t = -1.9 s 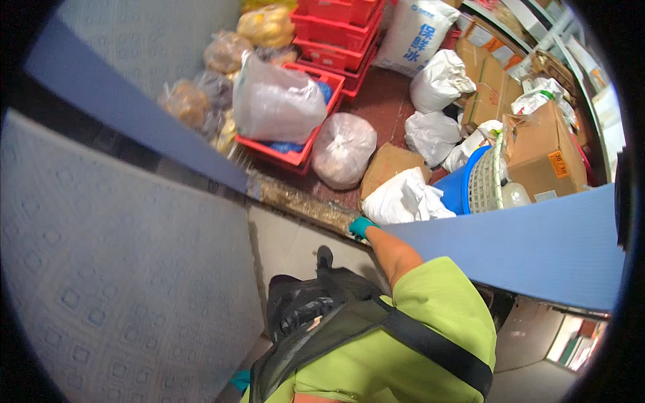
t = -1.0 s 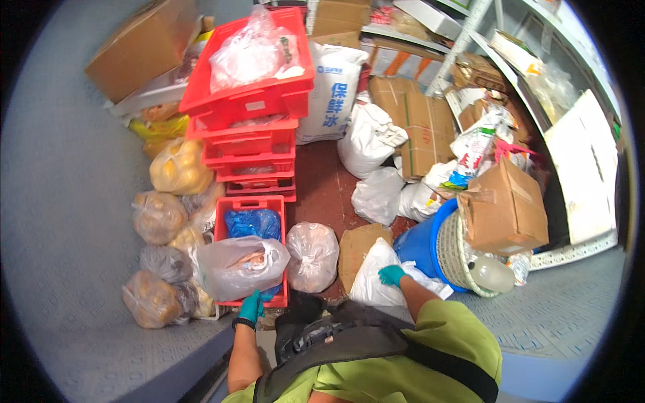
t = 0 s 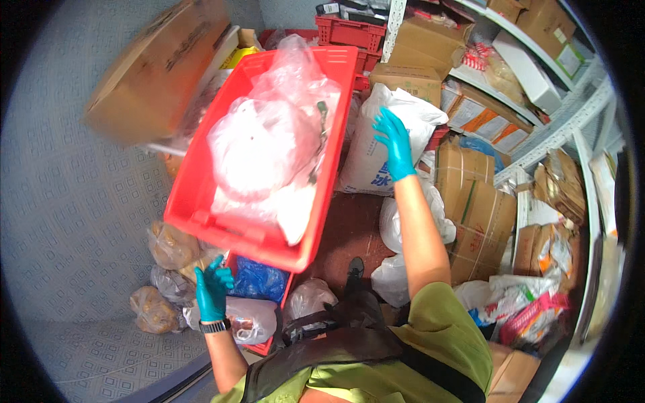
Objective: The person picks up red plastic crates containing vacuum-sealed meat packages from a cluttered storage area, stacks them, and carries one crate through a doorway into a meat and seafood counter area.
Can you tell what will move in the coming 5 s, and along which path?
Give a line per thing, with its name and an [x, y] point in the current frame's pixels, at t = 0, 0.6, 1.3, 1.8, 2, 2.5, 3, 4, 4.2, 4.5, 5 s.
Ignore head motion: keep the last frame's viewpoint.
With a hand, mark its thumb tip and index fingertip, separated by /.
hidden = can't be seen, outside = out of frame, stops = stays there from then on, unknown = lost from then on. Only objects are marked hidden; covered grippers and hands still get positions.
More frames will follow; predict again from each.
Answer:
red crate with knotted plastic bags of meat: [262, 156] [274, 150] [281, 136] [292, 117] [323, 107] [449, 150] [469, 174] [471, 176] [470, 170] [465, 175] [464, 177]
left hand: [197, 267]/[220, 264] [194, 233]/[205, 241] [193, 239]/[210, 245] [188, 229]/[204, 239] [184, 204]/[197, 220] [333, 62]/[331, 72] [457, 122]/[453, 123] [437, 134]/[437, 122] [431, 131]/[423, 129] [436, 152]/[429, 153] [439, 154]/[435, 151]
right hand: [383, 123]/[382, 114] [331, 90]/[338, 69] [340, 60]/[331, 60] [353, 59]/[346, 57] [405, 60]/[397, 55] [511, 223]/[507, 213] [466, 263]/[467, 261] [477, 241]/[479, 243] [485, 244]/[488, 252] [479, 244]/[483, 246] [469, 250]/[473, 251]

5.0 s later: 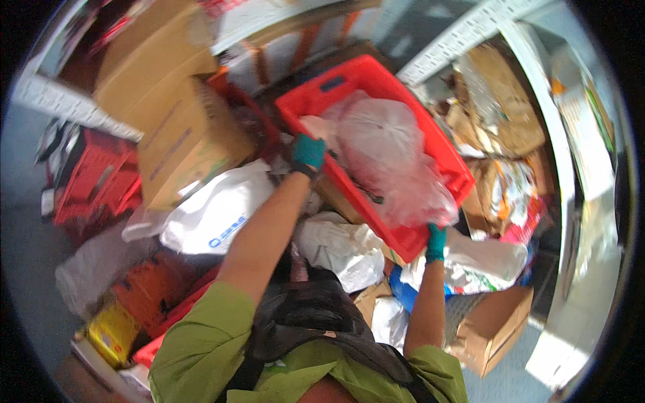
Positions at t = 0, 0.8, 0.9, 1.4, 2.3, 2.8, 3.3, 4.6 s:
red crate with knotted plastic bags of meat: [375, 154] [448, 192] [452, 197] [438, 187] stops
red crate with packs of cut meat: [161, 343] [161, 343] [161, 343] [161, 343] [214, 376] [221, 368] [222, 371] [237, 353]
left hand: [323, 140]/[315, 136] [376, 178]/[370, 183] [384, 180]/[377, 189] [352, 225]/[350, 229] outside outside outside outside
right hand: [429, 225]/[435, 216] [424, 239]/[426, 238] [426, 242]/[429, 238] [429, 270]/[430, 266] [164, 310]/[156, 306] [155, 305]/[147, 298] [156, 307]/[147, 299] [185, 315]/[183, 305]

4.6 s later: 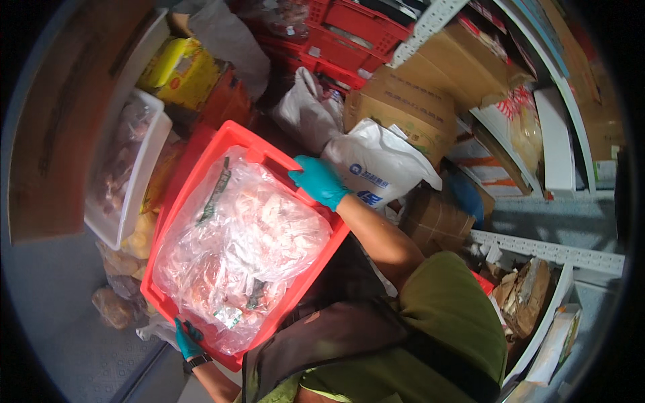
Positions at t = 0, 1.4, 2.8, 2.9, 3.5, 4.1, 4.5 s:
red crate with packs of cut meat: [245, 245] [230, 254] [216, 302] stops
red perforated crate with labelled meat pack: hidden [241, 341] [241, 341] [241, 341] [241, 341] [241, 341] [250, 324]
left hand: [175, 319]/[187, 324] [146, 306]/[158, 305] [239, 364]/[243, 357] [248, 365]/[251, 359] [290, 368]/[290, 363] [259, 369]/[255, 372] [250, 363]/[247, 365]
right hand: [292, 175]/[297, 167] [360, 200]/[358, 194] [269, 330]/[265, 328] [269, 333]/[264, 330] [252, 344]/[231, 348] [229, 339]/[217, 337] [218, 301]/[212, 289]

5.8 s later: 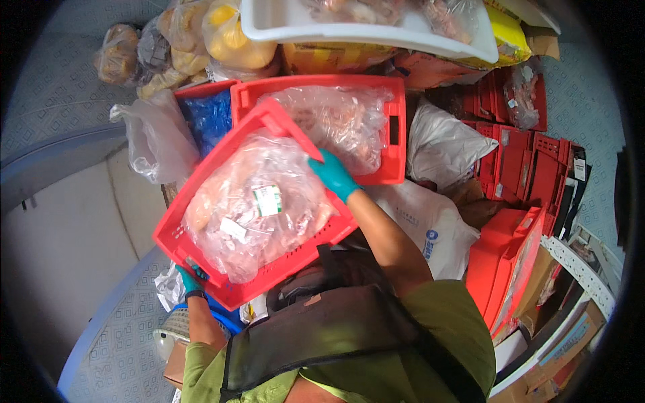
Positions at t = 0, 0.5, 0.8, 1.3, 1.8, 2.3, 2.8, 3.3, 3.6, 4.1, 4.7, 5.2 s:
red perforated crate with labelled meat pack: [257, 205] [259, 222] [261, 227] [258, 224] [250, 225] [249, 227] [253, 226] [256, 225] [258, 221] [263, 219] [257, 214] [267, 215]
vacuum-sealed pack of long meat cuts: [333, 126] [314, 130] [314, 131] [318, 132] [303, 138] [315, 133] [319, 132] [319, 128] [354, 156] stops
left hand: [175, 263]/[194, 264] [194, 290]/[211, 286] [196, 290]/[214, 286] [197, 291]/[213, 281] [199, 294]/[217, 287] [202, 295]/[220, 284] [205, 297]/[222, 285] [203, 297]/[219, 283] [202, 296]/[219, 285] [212, 292]/[232, 288] [228, 293]/[246, 287] [231, 292]/[247, 286]
right hand: [310, 161]/[311, 157] [342, 120]/[355, 93] [345, 122]/[354, 96] [355, 126]/[368, 105] [346, 164]/[353, 155] [361, 148]/[367, 132] [358, 138]/[362, 128] [360, 129]/[359, 120] [367, 135]/[377, 123] [284, 149]/[286, 145] [283, 127]/[284, 126] [285, 132]/[292, 135]

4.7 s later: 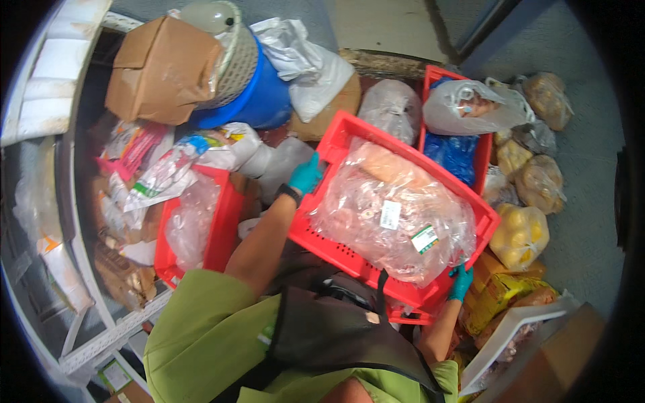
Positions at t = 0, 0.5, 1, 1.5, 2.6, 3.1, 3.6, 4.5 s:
red perforated crate with labelled meat pack: [395, 210] [395, 219] [403, 211] [398, 223] stops
left hand: [316, 153]/[319, 177] [311, 152]/[316, 175] [365, 119]/[355, 142] [361, 127]/[350, 147] [364, 124]/[349, 143] [364, 121]/[350, 141] [363, 121]/[348, 141] [361, 124]/[348, 146]
right hand: [462, 262]/[461, 260] [460, 264]/[455, 267] [443, 280]/[441, 278] [406, 276]/[405, 273] [404, 259]/[393, 260] [400, 254]/[394, 255] [401, 255]/[394, 256] [392, 277]/[396, 274]

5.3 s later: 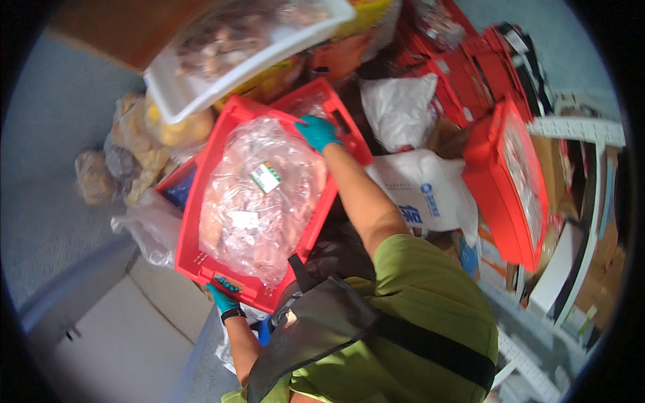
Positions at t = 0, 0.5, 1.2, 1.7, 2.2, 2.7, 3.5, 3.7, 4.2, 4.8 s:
red perforated crate with labelled meat pack: [257, 201] [267, 202] [267, 197] [288, 208] [319, 212] [333, 207] [380, 226] [380, 224] [384, 222] [391, 221]
left hand: [206, 282]/[222, 280] [192, 265]/[212, 260] [178, 257]/[203, 253] [165, 242]/[181, 227] [162, 216]/[187, 224] [205, 161]/[216, 185] [434, 187]/[417, 179] [440, 199]/[426, 183] [438, 183]/[422, 171] [442, 187]/[435, 175]
right hand: [297, 124]/[302, 124] [324, 147]/[331, 144] [345, 155]/[347, 153] [375, 194]/[374, 196] [400, 208]/[391, 208] [383, 233]/[377, 232] [332, 282]/[330, 281] [329, 281]/[326, 276] [349, 290]/[341, 271] [354, 284]/[348, 268]

